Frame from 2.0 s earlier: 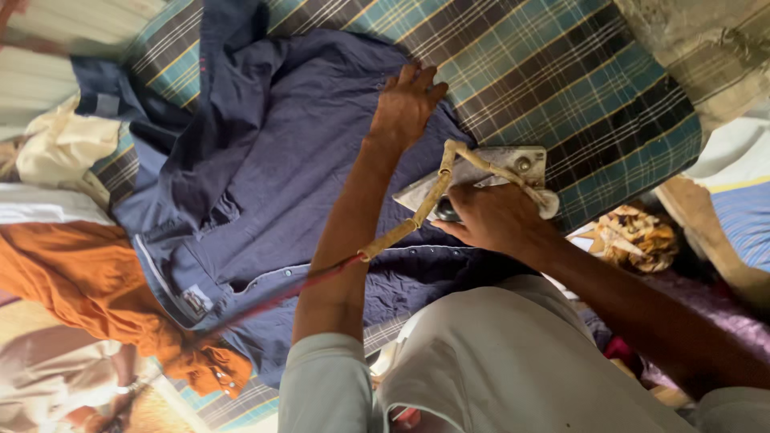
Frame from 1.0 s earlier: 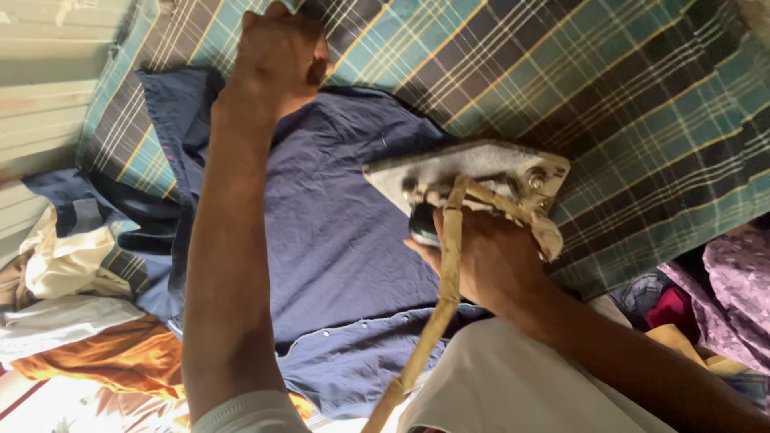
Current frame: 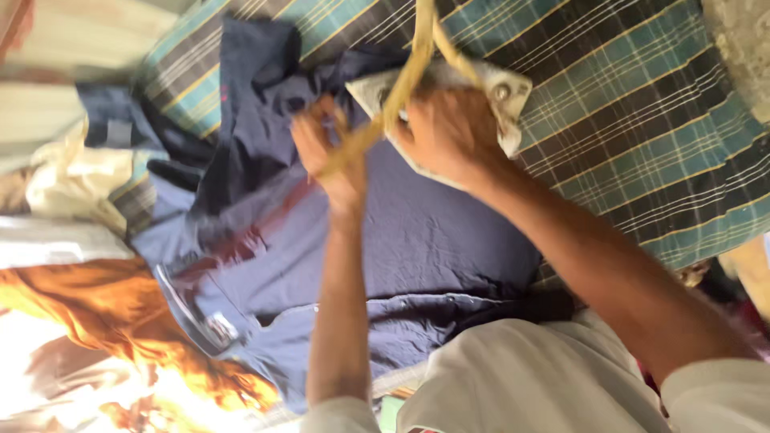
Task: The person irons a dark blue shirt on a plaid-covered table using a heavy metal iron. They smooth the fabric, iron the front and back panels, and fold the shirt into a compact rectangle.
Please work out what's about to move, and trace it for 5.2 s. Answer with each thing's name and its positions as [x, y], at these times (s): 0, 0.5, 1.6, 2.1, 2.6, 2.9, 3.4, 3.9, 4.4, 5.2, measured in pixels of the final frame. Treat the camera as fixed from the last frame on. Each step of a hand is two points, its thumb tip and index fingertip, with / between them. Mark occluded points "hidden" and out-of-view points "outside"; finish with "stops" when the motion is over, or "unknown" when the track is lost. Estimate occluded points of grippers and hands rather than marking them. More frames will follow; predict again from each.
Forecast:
heavy metal iron: [439, 114] hidden [315, 212] [270, 262] [255, 289] [249, 290] [254, 288] [348, 159] outside [619, 3]
dark blue shirt: [379, 229] [311, 269] [297, 281] [304, 281] [287, 291] [293, 285] [272, 276] [276, 248] [309, 209] [301, 218]
left hand: [351, 109]/[339, 101] [422, 247]/[411, 225] [201, 343]/[206, 346] [203, 345]/[209, 347] [196, 358]/[201, 353] [266, 374]/[273, 377] [244, 391]/[234, 392] [215, 299]/[202, 288] [220, 286]/[206, 276] [239, 324]/[212, 315]

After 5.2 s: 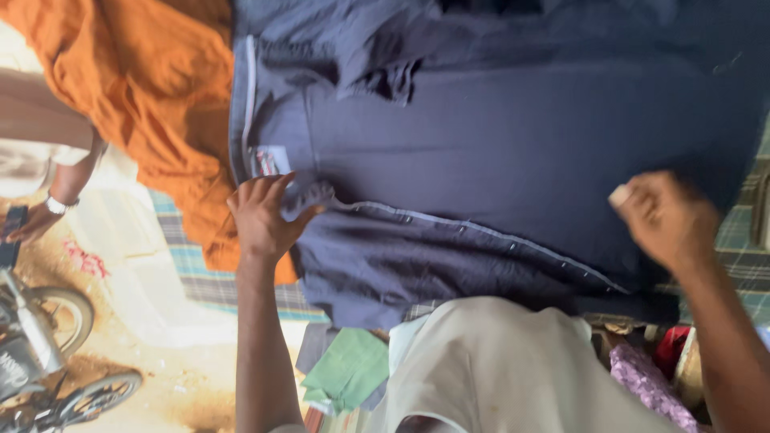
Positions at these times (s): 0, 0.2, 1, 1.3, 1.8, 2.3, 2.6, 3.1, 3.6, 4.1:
dark blue shirt: [481, 156] [476, 168] [488, 154] [484, 146] [483, 145] [493, 164] [504, 172] [503, 183] [504, 189] [470, 187]
left hand: [314, 205]/[293, 174] [311, 192]/[299, 188] [316, 155]/[306, 153] [305, 149]/[296, 149] [295, 131]/[286, 134] [431, 308]/[431, 297] [432, 302]/[436, 283] [433, 308]/[444, 297] [489, 314]/[496, 281] [382, 271]/[364, 250]
right hand: [617, 200]/[640, 183] [564, 273]/[574, 252] [631, 253]/[645, 234] [686, 160]/[700, 159] [740, 108]/[762, 100] [669, 271]/[672, 253] [630, 270]/[653, 262] [649, 284]/[676, 303] [657, 272]/[679, 279] [509, 259]/[534, 217]

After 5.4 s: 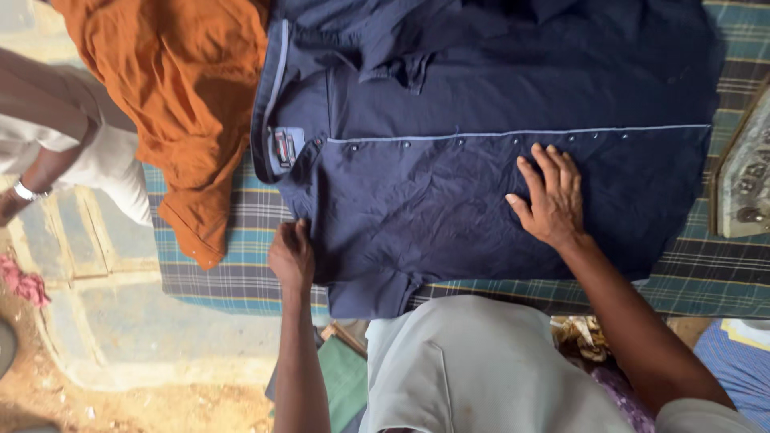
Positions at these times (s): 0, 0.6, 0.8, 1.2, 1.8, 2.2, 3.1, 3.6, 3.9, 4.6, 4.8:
dark blue shirt: [481, 144] [476, 143] [480, 145] [475, 144] [460, 148] [460, 148] [414, 158] [394, 145] stops
orange shirt: [180, 84] [180, 84] [180, 84] [180, 84] [180, 84] [180, 84] [180, 84] [180, 84] [180, 84] [73, 128] [106, 113]
left hand: [295, 220]/[292, 229] [377, 257]/[375, 249] [416, 275]/[424, 259] [414, 257]/[413, 255] [501, 275]/[502, 234] [456, 234]/[449, 204] [280, 265]/[269, 274] [246, 229]/[219, 229] [225, 189]/[194, 188] [239, 162]/[198, 149] [183, 164]/[153, 162]
right hand: [507, 194]/[520, 158] [519, 212]/[526, 201] [514, 263]/[514, 254] [531, 250]/[536, 251] [518, 228]/[539, 187] [558, 200]/[602, 163] [475, 171]/[505, 120] [472, 165]/[495, 113] [461, 155]/[481, 104] [462, 166]/[474, 115] [463, 156]/[473, 105]

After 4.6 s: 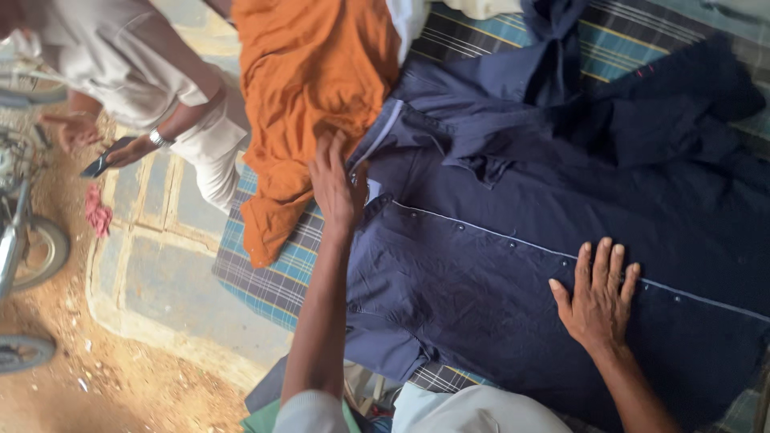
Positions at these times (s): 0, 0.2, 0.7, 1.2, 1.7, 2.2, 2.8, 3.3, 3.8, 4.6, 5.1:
orange shirt: [313, 96] [313, 83] [270, 78] [409, 172] [321, 139] [348, 119] [314, 63] stops
white garment: [407, 22] [407, 22] [407, 22] [407, 22] [407, 22] [407, 22] [392, 106] [402, 104] stops
left hand: [366, 167]/[344, 139] [315, 140]/[295, 125] [312, 129]/[302, 104] [428, 219]/[429, 167] [225, 150]/[206, 125] [339, 109]/[331, 100] [436, 69]/[423, 19] [494, 244]/[498, 214] [530, 257]/[538, 221] [566, 374]/[579, 335] [473, 370]/[474, 356]
right hand: [553, 281]/[588, 244] [557, 272]/[593, 235] [514, 242]/[523, 165] [384, 231]/[382, 160] [416, 188]/[409, 144] [525, 210]/[518, 201] [566, 240]/[575, 225] [548, 234]/[582, 192] [688, 337]/[737, 312] [593, 382]/[641, 354] outside

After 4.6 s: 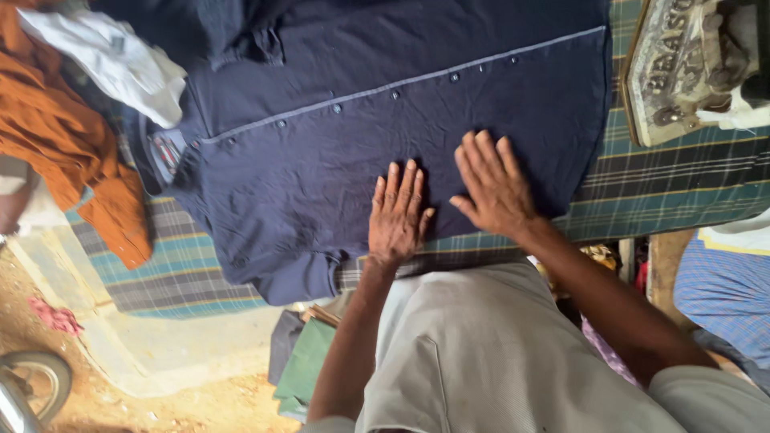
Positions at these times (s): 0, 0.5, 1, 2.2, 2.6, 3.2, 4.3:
heavy metal iron: [698, 66] [698, 66] [568, 99] [321, 288] [255, 292] [248, 304] [360, 219]
dark blue shirt: [391, 114] [391, 114] [369, 141] [304, 207] [276, 243] [316, 207] [281, 221]
left hand: [432, 209]/[418, 171] [364, 269]/[359, 257] [324, 299]/[333, 297] [317, 302]/[319, 308] [331, 313]/[338, 306] [423, 263]/[436, 270] [261, 286]/[272, 286]
right hand: [458, 197]/[471, 144] [628, 90]/[668, 41] [586, 123]/[609, 95] [325, 317]/[311, 282] [241, 309]/[238, 276] [229, 311]/[241, 281] [356, 234]/[361, 206]

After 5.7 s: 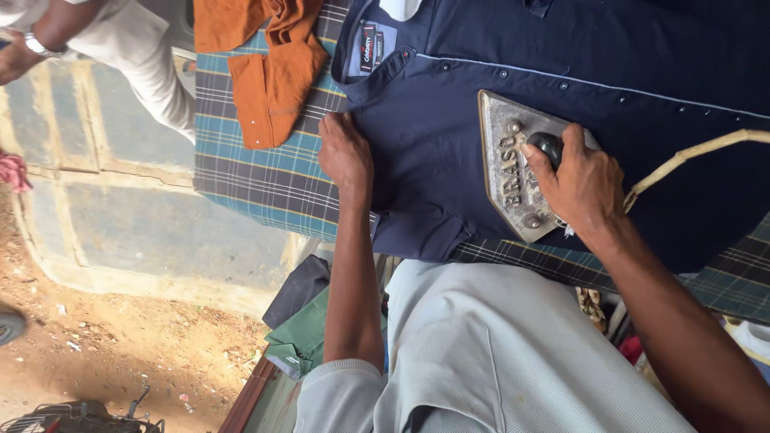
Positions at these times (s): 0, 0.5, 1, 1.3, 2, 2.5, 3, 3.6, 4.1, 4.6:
heavy metal iron: [535, 162] [487, 126] [421, 104] [414, 101] [393, 96] [380, 90] [356, 103] [480, 153] [519, 168] [501, 140]
dark blue shirt: [559, 108] [553, 81] [512, 85] [496, 89] [480, 76] [481, 61] [469, 94] [520, 74] [579, 108] [567, 104]
left hand: [349, 111]/[344, 118] [351, 112]/[347, 114] [373, 171]/[359, 192] [366, 179]/[360, 195] [383, 187]/[383, 204] [362, 160]/[367, 177] [433, 205]/[424, 193] [430, 210]/[423, 186] [389, 106]/[380, 87] [396, 65]/[387, 62]
right hand: [524, 151]/[562, 142] [456, 152]/[489, 133] [374, 111]/[405, 82] [371, 106]/[405, 81] [351, 118]/[378, 79] [344, 117]/[356, 70] [328, 129]/[333, 84] [452, 169]/[467, 139] [494, 165]/[516, 146] [486, 135]/[512, 117]

